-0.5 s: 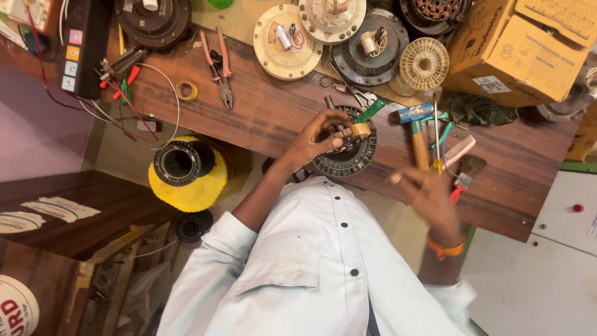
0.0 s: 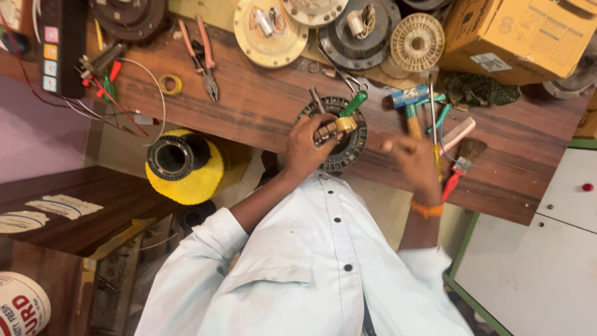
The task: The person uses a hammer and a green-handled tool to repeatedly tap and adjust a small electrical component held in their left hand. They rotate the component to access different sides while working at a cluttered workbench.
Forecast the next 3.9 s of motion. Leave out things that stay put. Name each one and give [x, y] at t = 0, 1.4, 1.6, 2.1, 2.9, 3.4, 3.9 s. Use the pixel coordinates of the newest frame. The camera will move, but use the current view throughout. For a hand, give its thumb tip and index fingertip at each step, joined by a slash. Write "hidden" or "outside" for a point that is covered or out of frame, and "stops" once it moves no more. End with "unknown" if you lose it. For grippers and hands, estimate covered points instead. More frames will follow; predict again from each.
small motor stator with yellow-taped coil and green insert: [336, 129] [345, 123] [345, 127] [347, 120] [358, 120] [353, 125] [355, 127]
left hand: [340, 135]/[332, 117] [347, 135]/[342, 105] [352, 137]/[337, 103] [350, 128]/[342, 113] [354, 135]/[337, 89] [349, 133]/[340, 78] [349, 134]/[341, 83]
right hand: [383, 147]/[380, 147] [386, 153]/[384, 151] [366, 172]/[365, 172] [363, 97]/[363, 90] [370, 75]/[383, 86] [418, 81]/[389, 86] [388, 165]/[382, 164]

